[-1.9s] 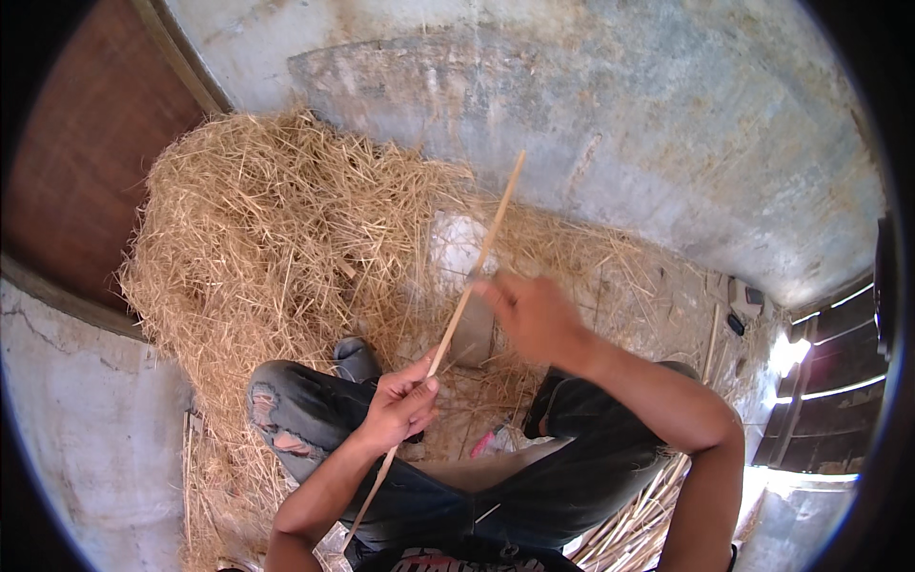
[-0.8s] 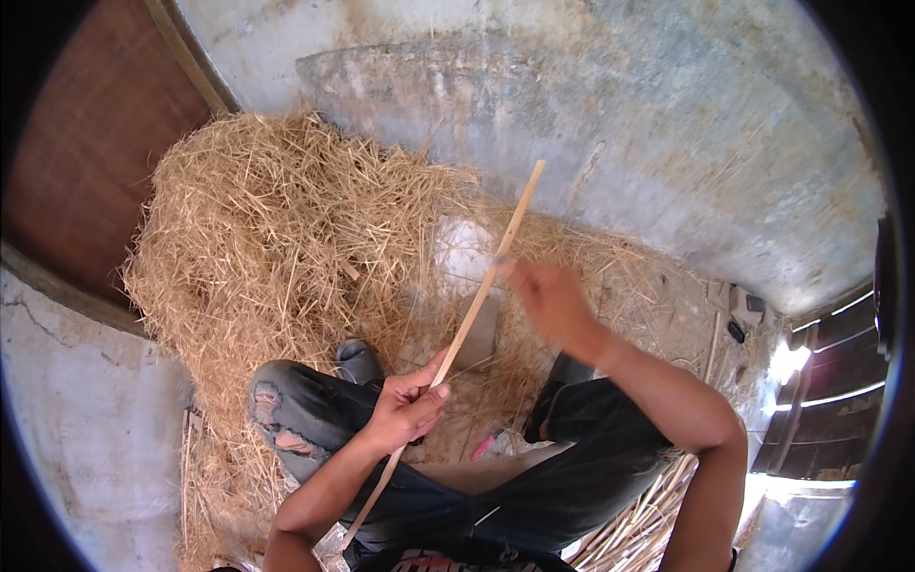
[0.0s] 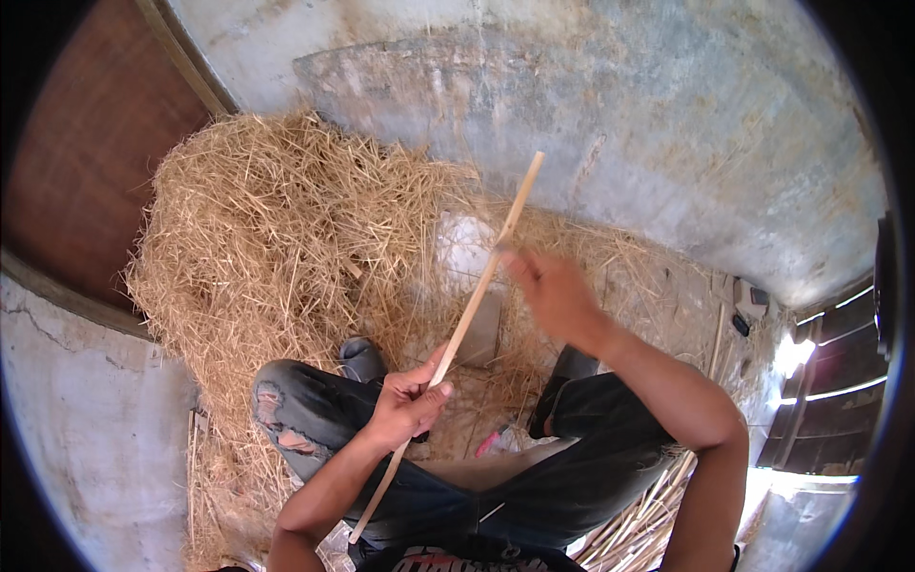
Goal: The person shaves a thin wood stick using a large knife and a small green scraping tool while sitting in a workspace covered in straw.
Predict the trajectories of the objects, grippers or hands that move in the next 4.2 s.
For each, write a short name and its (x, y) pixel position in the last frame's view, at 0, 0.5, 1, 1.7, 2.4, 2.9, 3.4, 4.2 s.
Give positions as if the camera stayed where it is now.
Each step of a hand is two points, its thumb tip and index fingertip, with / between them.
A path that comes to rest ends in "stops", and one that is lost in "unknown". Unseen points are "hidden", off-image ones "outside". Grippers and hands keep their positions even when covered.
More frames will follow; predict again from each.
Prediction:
thin wooden stick: (467, 316) (468, 316) (474, 321) (464, 305) (538, 271) (521, 266) (518, 265) (507, 260)
green utility knife: (526, 262) (526, 259) (559, 224) (521, 292) (597, 214) (556, 255) (560, 246) (491, 322)
left hand: (450, 390)/(450, 346) (452, 389)/(450, 345) (450, 395)/(454, 351) (440, 377)/(449, 338) (460, 403)/(470, 364) (452, 400)/(459, 360) stops
right hand: (506, 261)/(523, 282) (508, 258)/(526, 278) (541, 216)/(551, 244) (491, 291)/(493, 304) (583, 210)/(586, 230) (541, 255)/(559, 274) (542, 244)/(554, 267) (482, 328)/(499, 328)

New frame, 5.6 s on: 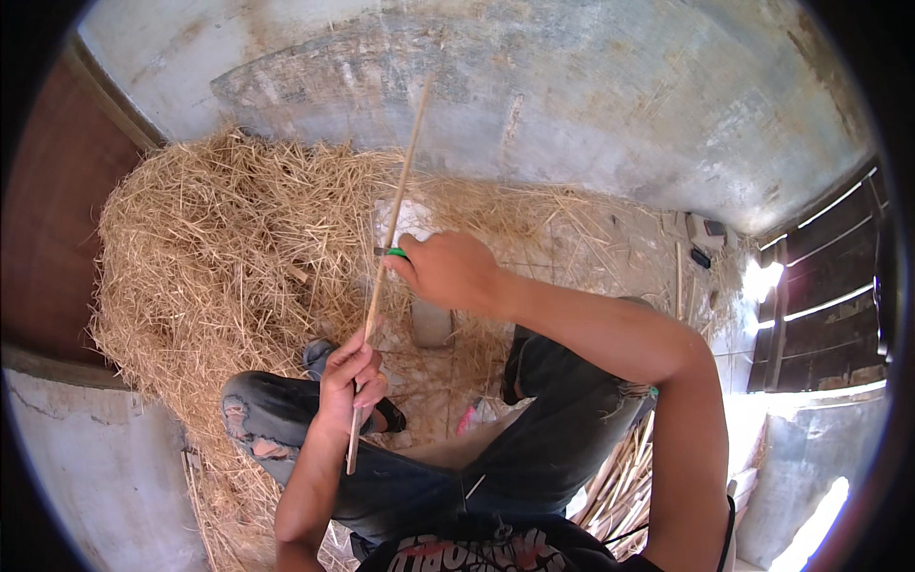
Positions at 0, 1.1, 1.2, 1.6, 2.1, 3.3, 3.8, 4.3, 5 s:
thin wooden stick: (386, 249) (345, 270) (343, 271) (292, 233) (324, 156) (378, 158) (372, 153) (397, 166) (373, 173)
green utility knife: (399, 253) (370, 289) (374, 275) (374, 266) (377, 294) (417, 162) (386, 234) (440, 147) (397, 203)
left hand: (365, 348)/(380, 320) (341, 376)/(351, 335) (341, 379)/(351, 338) (317, 370)/(314, 314) (336, 264)/(324, 219) (367, 295)/(356, 253) (363, 295)/(352, 250) (379, 304)/(371, 261) (367, 301)/(357, 259)
right hand: (391, 264)/(413, 260) (346, 309)/(400, 307) (347, 300)/(399, 303) (333, 302)/(397, 305) (363, 316)/(370, 301) (389, 158)/(418, 186) (360, 238)/(393, 254) (416, 147)/(439, 173) (376, 203)/(405, 223)

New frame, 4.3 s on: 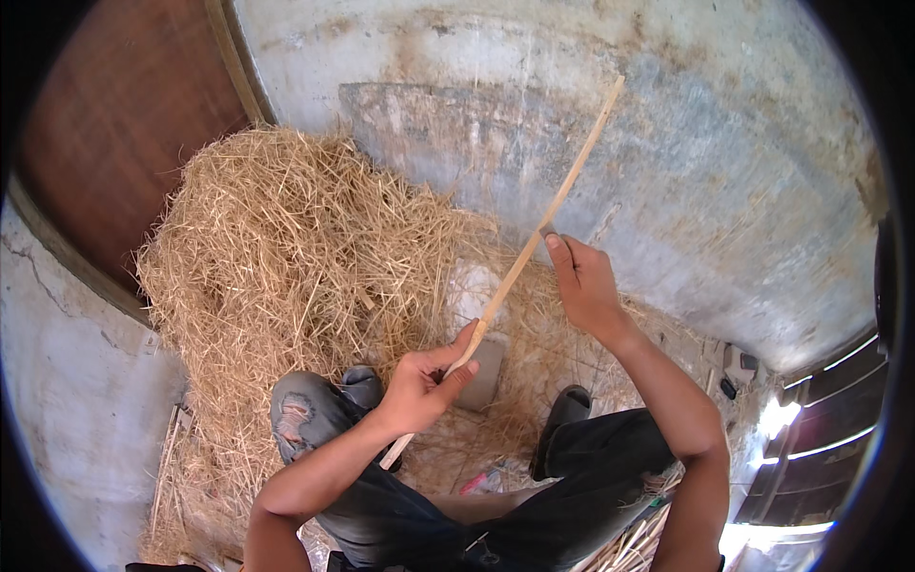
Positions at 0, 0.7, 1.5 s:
thin wooden stick: (528, 252) (505, 250) (524, 242)
green utility knife: (566, 247) (519, 285) (515, 305)
right hand: (549, 241)/(556, 268) (504, 280)/(517, 303) (482, 318)/(499, 330)

